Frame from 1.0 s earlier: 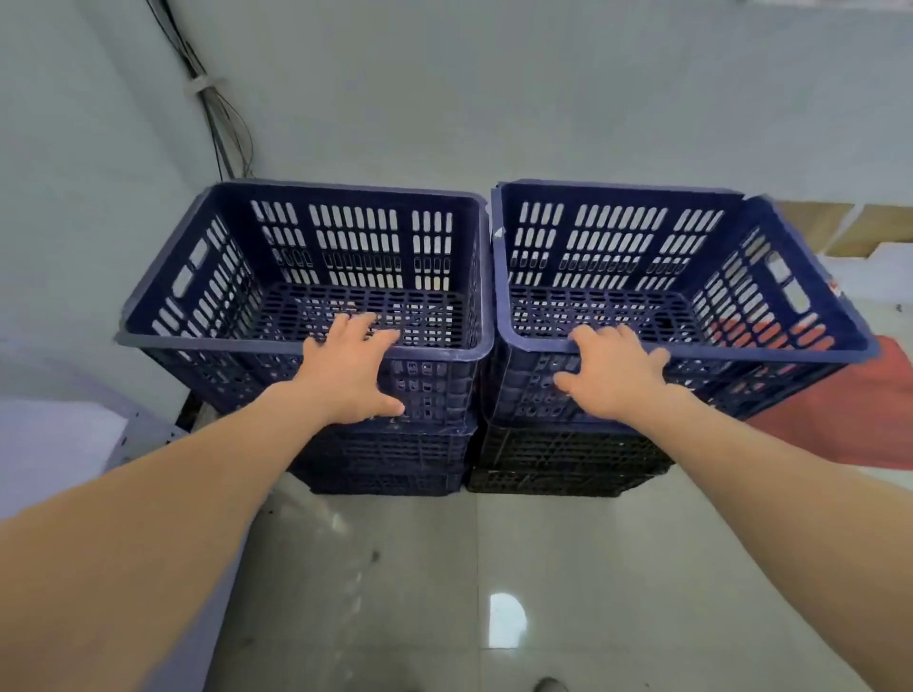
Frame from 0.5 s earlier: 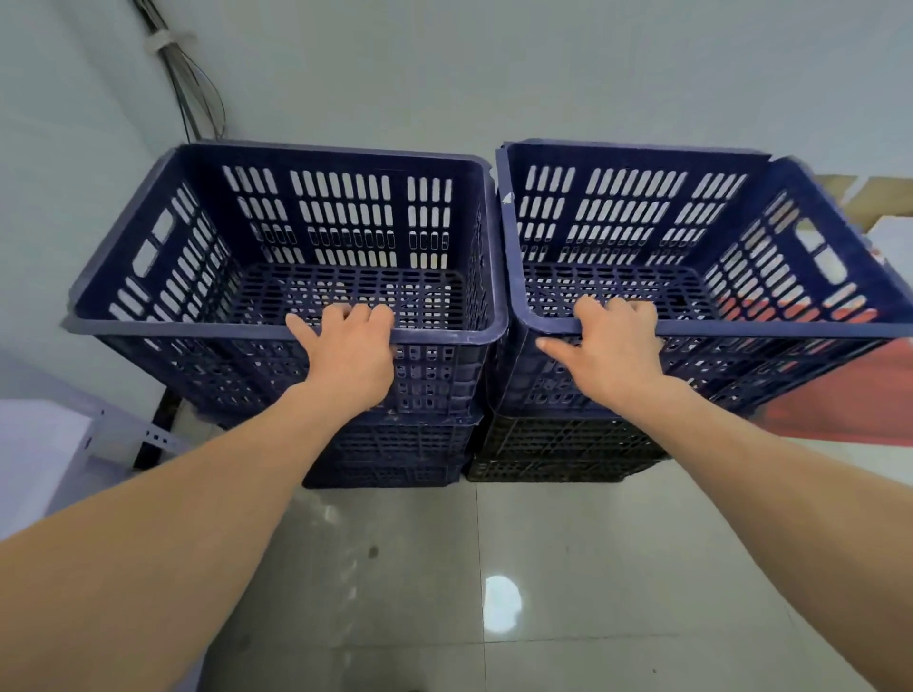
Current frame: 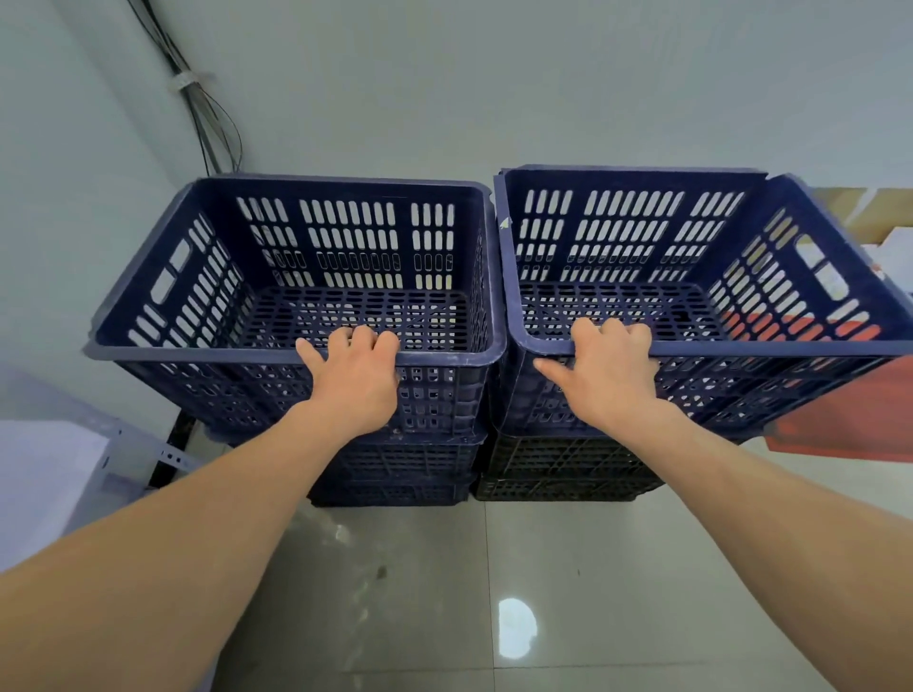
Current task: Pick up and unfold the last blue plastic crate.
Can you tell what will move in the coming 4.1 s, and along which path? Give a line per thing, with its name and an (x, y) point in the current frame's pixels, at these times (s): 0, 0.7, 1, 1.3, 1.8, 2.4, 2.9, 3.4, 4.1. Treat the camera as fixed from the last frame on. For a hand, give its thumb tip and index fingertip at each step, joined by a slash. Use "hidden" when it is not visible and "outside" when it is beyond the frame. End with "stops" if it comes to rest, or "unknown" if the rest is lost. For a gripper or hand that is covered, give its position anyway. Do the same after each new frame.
blue plastic crate with chipped rim: (663, 290) (672, 295) (669, 293) (668, 291) (668, 290) (679, 291) (679, 291) (679, 291) (692, 282)
left hand: (386, 368)/(389, 355) (390, 373)/(393, 352) (391, 370)/(394, 349) (391, 372)/(394, 351) (392, 373)/(394, 352) (448, 347)/(424, 302) (520, 299)/(481, 261) (536, 278)/(505, 232) (512, 309)/(511, 241)
right hand: (537, 357)/(581, 351) (533, 355)/(571, 351) (534, 354)/(569, 352) (535, 355)/(569, 351) (535, 355)/(570, 351) (566, 350)/(601, 315) (687, 294)/(717, 253) (755, 269)/(806, 222) (766, 293)/(809, 230)

